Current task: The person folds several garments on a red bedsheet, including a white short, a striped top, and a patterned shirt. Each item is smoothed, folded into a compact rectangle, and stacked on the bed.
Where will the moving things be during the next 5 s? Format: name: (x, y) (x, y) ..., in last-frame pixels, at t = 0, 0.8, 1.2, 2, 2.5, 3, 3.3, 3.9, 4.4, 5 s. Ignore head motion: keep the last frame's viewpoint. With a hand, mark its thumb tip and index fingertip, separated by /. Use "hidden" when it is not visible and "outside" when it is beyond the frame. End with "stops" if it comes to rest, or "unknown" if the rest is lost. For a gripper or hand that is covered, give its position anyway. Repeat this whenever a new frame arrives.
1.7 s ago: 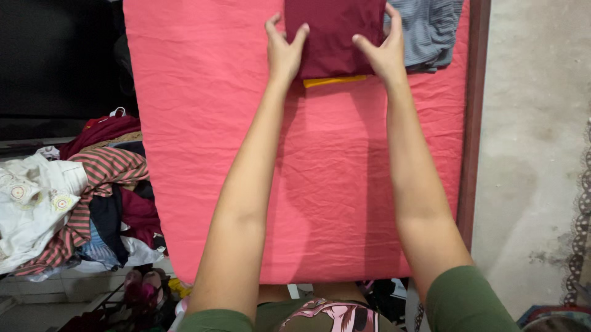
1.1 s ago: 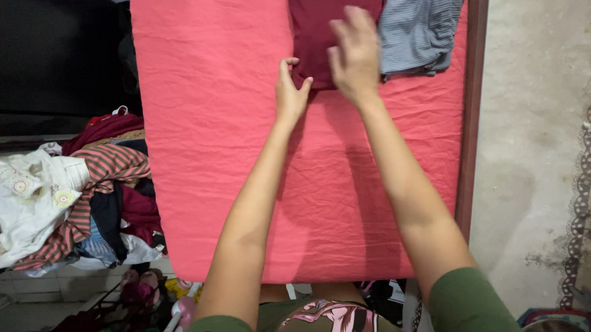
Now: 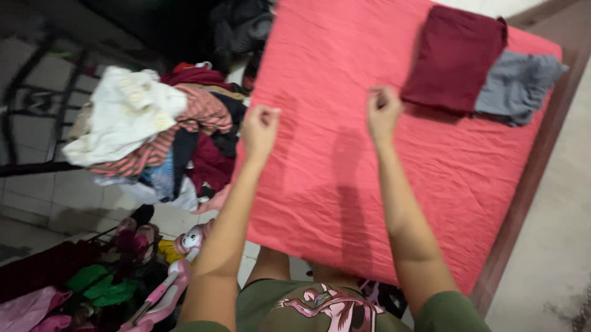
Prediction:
white embroidered shorts: (123, 113) (167, 119) (229, 161) (413, 211) (408, 236) (412, 252) (440, 222) (434, 180) (387, 183) (385, 182)
left hand: (279, 111)/(270, 117) (160, 118)/(153, 109) (191, 141)/(181, 139) (356, 165)/(358, 160) (417, 235)/(430, 207) (389, 222)/(374, 203) (356, 185)/(333, 166) (333, 161)/(335, 160) (320, 219)/(319, 206) (344, 190)/(348, 183)
right hand: (374, 93)/(371, 93) (256, 145)/(253, 137) (279, 158)/(305, 98) (458, 225)/(458, 212) (422, 235)/(426, 215) (468, 256)/(475, 256) (528, 256)/(542, 247) (516, 238)/(510, 236) (396, 242)/(409, 243) (399, 207)/(404, 202)

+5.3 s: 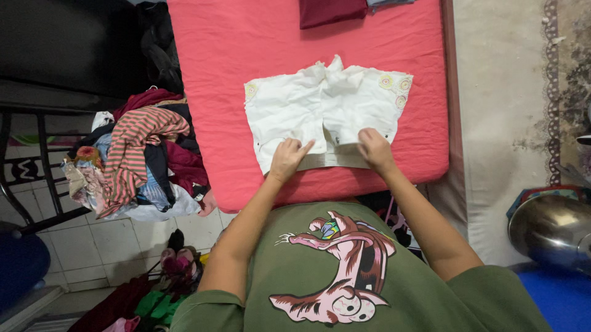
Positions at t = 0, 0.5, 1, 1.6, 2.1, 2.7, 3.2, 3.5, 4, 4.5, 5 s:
left hand: (301, 152)/(313, 140) (307, 152)/(309, 145) (314, 158)/(311, 155) (344, 142)/(341, 111) (345, 142)/(344, 112) (343, 141)/(343, 116) (313, 111)/(311, 89) (306, 119)/(301, 95) (321, 94)/(322, 81) (332, 70)/(331, 61) (345, 94)/(339, 69)
right hand: (359, 145)/(361, 137) (332, 142)/(332, 137) (331, 159)/(330, 151) (333, 89)/(333, 76) (326, 71)/(319, 65) (319, 76)/(319, 69) (311, 112)/(315, 86) (346, 118)/(345, 98) (357, 110)/(358, 95) (338, 123)/(341, 101) (337, 124)/(347, 99)

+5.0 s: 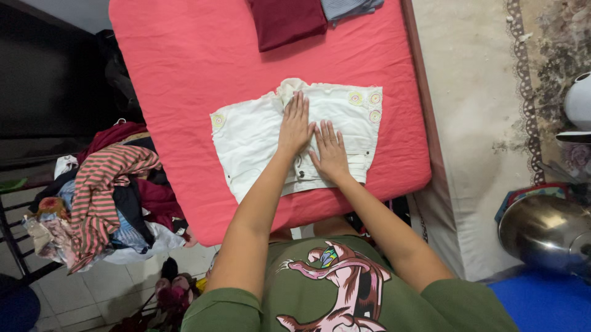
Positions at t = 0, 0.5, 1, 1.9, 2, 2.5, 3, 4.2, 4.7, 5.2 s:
white embroidered shorts: (299, 136) (299, 136) (302, 137) (292, 125) (292, 127) (293, 125) (290, 126) (286, 169) (318, 198) (305, 134)
left hand: (315, 121)/(305, 97) (281, 183)/(277, 168) (246, 201)/(252, 194) (233, 170)/(235, 163) (249, 182)/(248, 168) (244, 181)/(245, 174) (253, 179)/(249, 172) (299, 206)/(299, 191) (282, 207)/(271, 190) (262, 143)/(265, 135)
right hand: (310, 152)/(317, 126) (328, 175)/(328, 151) (358, 188)/(348, 184) (363, 128)/(369, 125) (361, 129)/(368, 121) (362, 131)/(369, 125) (361, 125)/(367, 121) (310, 177)/(324, 163) (351, 194)/(357, 180) (342, 138)/(349, 129)

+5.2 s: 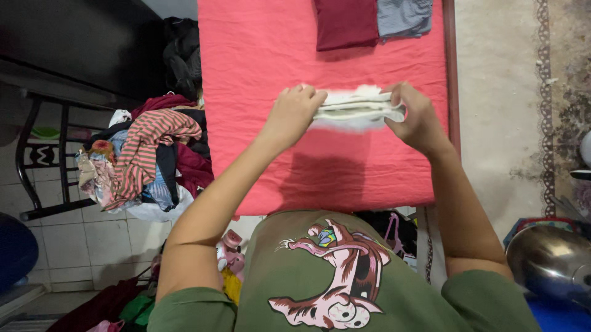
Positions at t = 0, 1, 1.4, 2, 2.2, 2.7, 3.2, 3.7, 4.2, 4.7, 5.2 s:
white embroidered shorts: (356, 107) (328, 127) (328, 127) (328, 127) (328, 127) (333, 133) stops
left hand: (314, 112)/(318, 104) (330, 181)/(334, 164) (332, 183)/(338, 162) (315, 150)/(318, 128) (295, 122)/(289, 105) (298, 103)/(292, 98) (320, 103)/(311, 104) (316, 108)/(315, 103) (318, 107)/(316, 103) (323, 127)/(324, 121) (323, 183)/(330, 160)
right hand: (389, 115)/(399, 105) (310, 145)/(300, 127) (327, 115)/(319, 98) (327, 141)/(329, 122) (338, 138)/(346, 118) (307, 127)/(313, 105) (313, 133)/(316, 115) (326, 113)/(323, 98) (328, 113)/(325, 107) (322, 117)/(316, 99) (332, 120)/(321, 106)

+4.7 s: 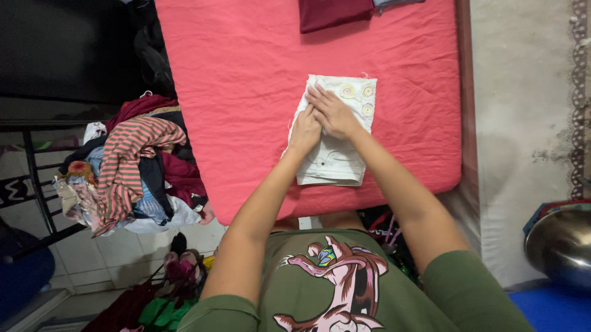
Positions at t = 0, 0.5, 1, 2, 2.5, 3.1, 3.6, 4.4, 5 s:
white embroidered shorts: (333, 132) (332, 130) (332, 130) (340, 113) (339, 103) (336, 101) (338, 100) (333, 103) (333, 101)
left hand: (319, 122)/(320, 114) (323, 186)/(328, 161) (305, 162)/(293, 157) (304, 101)/(310, 101) (291, 99)/(306, 96) (315, 108)/(303, 78) (310, 84)/(301, 85) (311, 81)/(303, 78) (309, 79)/(300, 75)
right hand: (316, 114)/(308, 94) (328, 115)/(315, 100) (329, 116)/(315, 100) (322, 116)/(315, 96) (381, 95)/(369, 84) (351, 92)/(362, 90) (360, 82)/(375, 75) (360, 69)/(372, 77) (314, 105)/(313, 80)

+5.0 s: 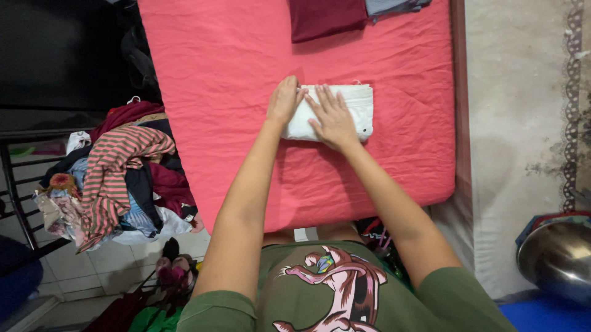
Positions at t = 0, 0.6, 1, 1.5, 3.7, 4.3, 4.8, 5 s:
white embroidered shorts: (329, 113) (326, 113) (326, 113) (330, 114) outside outside outside outside
left hand: (305, 90)/(296, 87) (334, 125)/(332, 99) (306, 124)/(295, 99) (311, 105)/(280, 104) (374, 10)/outside (369, 21)/outside (378, 27)/outside (357, 46)/(359, 36)
right hand: (309, 119)/(308, 93) (335, 115)/(335, 90) (341, 115)/(350, 86) (335, 120)/(356, 84) outside unknown

